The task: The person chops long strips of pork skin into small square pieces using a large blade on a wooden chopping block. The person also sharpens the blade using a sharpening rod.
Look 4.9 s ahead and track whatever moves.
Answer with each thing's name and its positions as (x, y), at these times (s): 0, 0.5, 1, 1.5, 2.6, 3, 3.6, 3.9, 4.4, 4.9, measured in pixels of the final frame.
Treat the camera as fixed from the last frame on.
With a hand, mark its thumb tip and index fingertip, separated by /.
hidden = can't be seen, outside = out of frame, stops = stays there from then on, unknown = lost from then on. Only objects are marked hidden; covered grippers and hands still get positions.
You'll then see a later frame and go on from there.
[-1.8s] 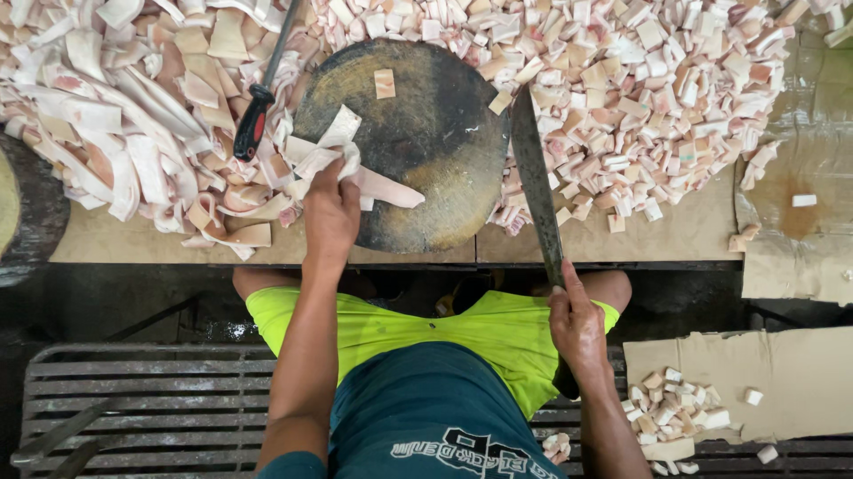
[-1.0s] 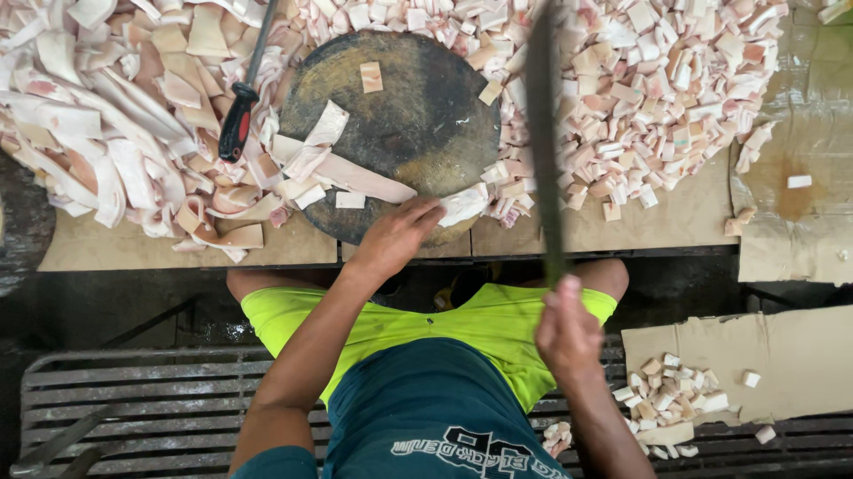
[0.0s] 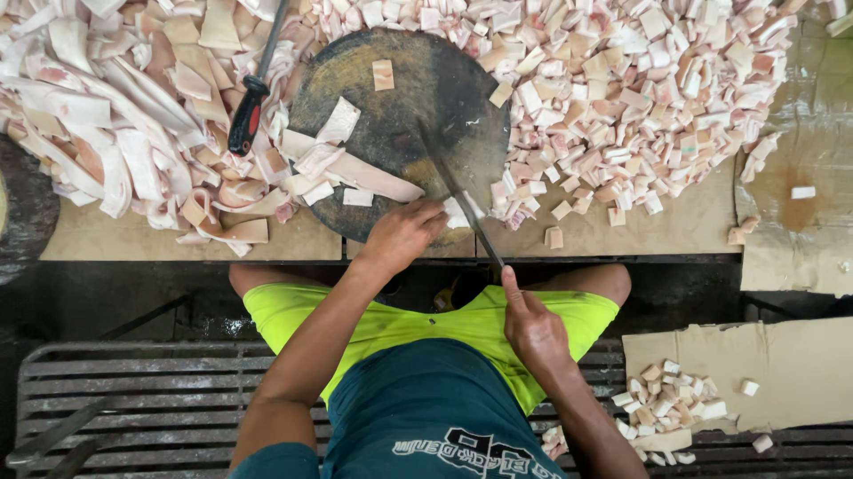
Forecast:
large machete blade: (460, 197) (453, 202) (485, 208) (553, 180) (563, 152) (494, 188) (505, 183) (482, 192) (464, 228) (536, 189)
white pork skin strip: (336, 128) (336, 128) (336, 128) (421, 139) (484, 206) (475, 211) (464, 213) (466, 211) hidden hidden
long pink pork skin strip: (363, 173) (363, 173) (363, 173) (363, 173) (363, 173) (363, 173) (363, 173) (363, 173) (363, 173) (399, 184)
left hand: (428, 231)/(442, 216) (429, 230)/(439, 219) (346, 154)/(324, 124) (417, 156)/(427, 139) (452, 221)/(462, 206) (452, 222)/(456, 212) (432, 224)/(445, 218) (439, 221)/(444, 218) (346, 186)/(352, 137) (352, 195)/(350, 189)
right hand: (522, 300)/(520, 264) (511, 306)/(508, 269) (536, 301)/(535, 270) (560, 290)/(574, 259) (575, 298)/(594, 268) (543, 293)/(545, 260) (538, 303)/(545, 270) (525, 309)/(530, 275) (523, 319)/(529, 283) (545, 270)/(552, 240)

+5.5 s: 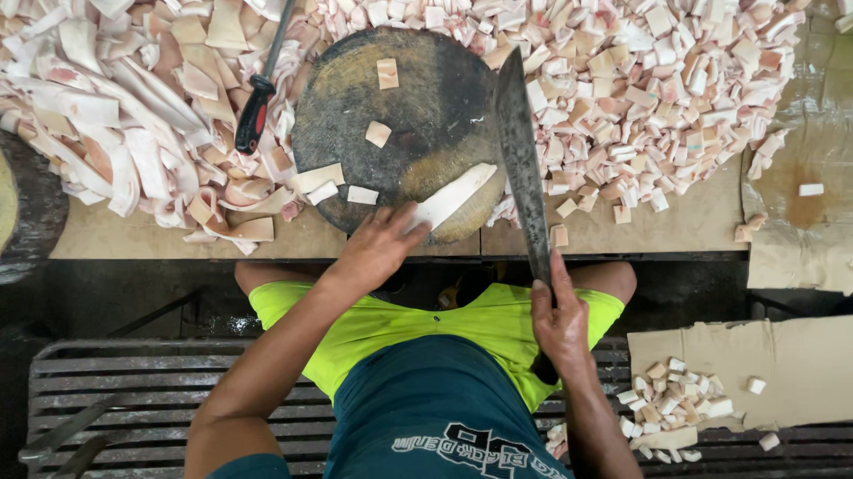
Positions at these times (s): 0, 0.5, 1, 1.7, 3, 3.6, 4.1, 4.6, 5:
large machete blade: (524, 173) (482, 180) (474, 183) (525, 152) (469, 169) (457, 209) (452, 207) (426, 206) (429, 233)
long pink pork skin strip: (450, 198) (440, 206) (436, 212) (430, 216) (413, 215) (412, 220) (406, 215) (392, 222) hidden
left hand: (403, 244)/(424, 223) (390, 248)/(402, 230) (385, 250)/(398, 221) (403, 254)/(405, 237) (416, 249)/(418, 234) (426, 244)/(424, 231) (434, 239)/(425, 230) (426, 254)/(416, 232) (316, 196)/(306, 170)
right hand: (542, 284)/(561, 247) (533, 288)/(533, 254) (528, 299)/(530, 261) (537, 294)/(547, 261) (510, 299)/(512, 264) (510, 302)/(504, 265) (504, 301)/(498, 265) (491, 311)/(483, 274) (506, 329)/(498, 293)

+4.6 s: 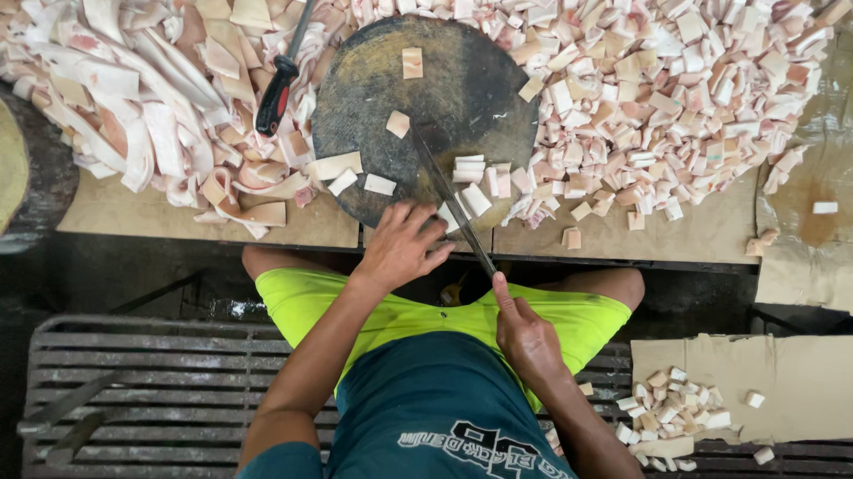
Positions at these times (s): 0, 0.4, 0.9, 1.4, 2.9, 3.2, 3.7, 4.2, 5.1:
large machete blade: (453, 202) (454, 229) (563, 179) (595, 156) (454, 241) (575, 174) (547, 180) (551, 186) (528, 206)
short cream pork skin strip: (335, 166) (335, 166) (379, 148) (475, 212) hidden hidden hidden hidden hidden
bunch of pork skin strips: hidden hidden hidden hidden hidden (151, 73) (110, 43) (232, 60) (386, 151)
left hand: (450, 249)/(442, 227) (343, 183)/(336, 156) (387, 176)/(385, 160) (439, 240)/(445, 223) (292, 185)/(276, 161) (215, 92)/(97, 53) (147, 77)/(26, 34) (240, 105)/(194, 39) (368, 135)/(364, 121)
right hand: (510, 311)/(506, 275) (524, 331)/(521, 294) (569, 289)/(583, 258) (573, 307)/(597, 283) (527, 332)/(523, 295) (587, 284)/(596, 255) (561, 287)/(572, 255) (558, 296)/(571, 263) (540, 295)/(549, 260)

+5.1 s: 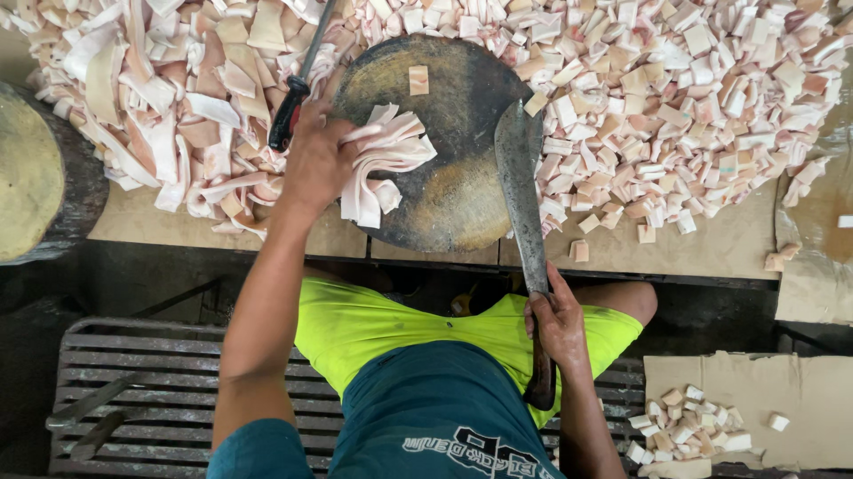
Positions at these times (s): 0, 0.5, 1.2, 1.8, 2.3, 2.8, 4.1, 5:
large machete blade: (522, 206) (545, 197) (514, 179) (536, 169) (542, 157) (492, 188) (565, 179) (570, 146)
narrow pink-edged pork skin strip: hidden (486, 187) (473, 210) (475, 209) (477, 208) (475, 209) hidden hidden
left hand: (357, 138)/(354, 124) (465, 205)/(460, 188) (441, 230)/(448, 204) (442, 232)/(447, 210) (450, 229)/(453, 214) (456, 226)/(454, 213) (332, 129)/(333, 108) (441, 233)/(456, 218)
right hand: (534, 296)/(544, 260) (542, 302)/(560, 265) (545, 293)/(551, 258) (554, 298)/(567, 268) (546, 297)/(554, 265) (527, 302)/(535, 267) (579, 290)/(591, 260) (561, 295)/(579, 270)

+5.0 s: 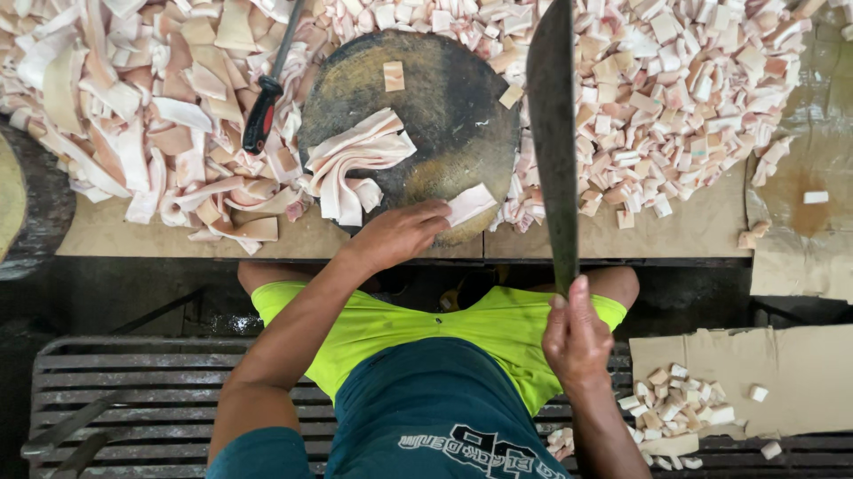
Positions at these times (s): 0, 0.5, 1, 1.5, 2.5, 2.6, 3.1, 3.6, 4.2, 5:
large machete blade: (556, 146) (534, 157) (509, 175) (474, 202) (492, 216) (544, 169) (564, 177) (556, 157) (496, 180) (510, 160)
pale pink pork skin strip: hidden hidden hidden hidden (364, 133) (365, 131) (407, 144) (466, 213) stops
left hand: (432, 237)/(446, 221) (427, 232)/(442, 221) (449, 231)/(457, 217) (433, 232)/(450, 223) (343, 151)/(331, 115) (347, 151)/(336, 120) (399, 168)/(402, 147) (438, 238)/(430, 221) (439, 234)/(436, 217) (451, 223)/(442, 212)
right hand: (553, 293)/(571, 269) (540, 299)/(552, 268) (529, 301)/(538, 267) (520, 305)/(522, 271) (540, 301)/(539, 267) (564, 283)/(570, 252) (565, 294)/(581, 260) (557, 301)/(576, 273) (533, 298)/(542, 266) (528, 301)/(535, 268)

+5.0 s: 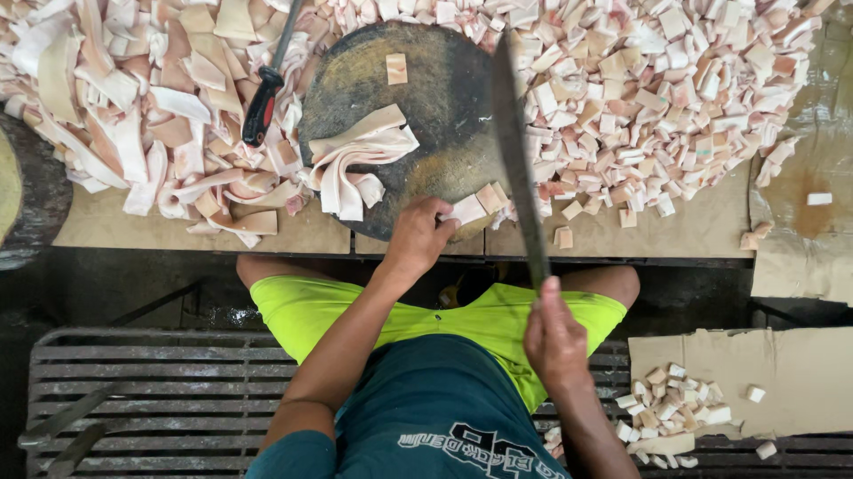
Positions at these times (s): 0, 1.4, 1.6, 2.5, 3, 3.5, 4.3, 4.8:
large machete blade: (517, 160) (560, 180) (542, 183) (535, 176) (530, 189) (539, 181) (546, 156) (546, 147)
bunch of pork skin strips: (356, 156) (356, 156) (356, 156) (378, 156) (370, 166) stops
left hand: (456, 223)/(447, 212) (348, 162)/(335, 155) (341, 159)/(331, 137) (387, 149)/(362, 130) (363, 149)/(366, 135) (454, 197)/(461, 171) (462, 222)/(465, 190) (456, 222)/(444, 208)
right hand: (532, 301)/(540, 269) (571, 288)/(584, 257) (561, 288)/(573, 257) (546, 280)/(560, 247) (539, 283)/(551, 250) (542, 293)/(557, 260) (559, 290)/(575, 262) (558, 289)/(574, 259)

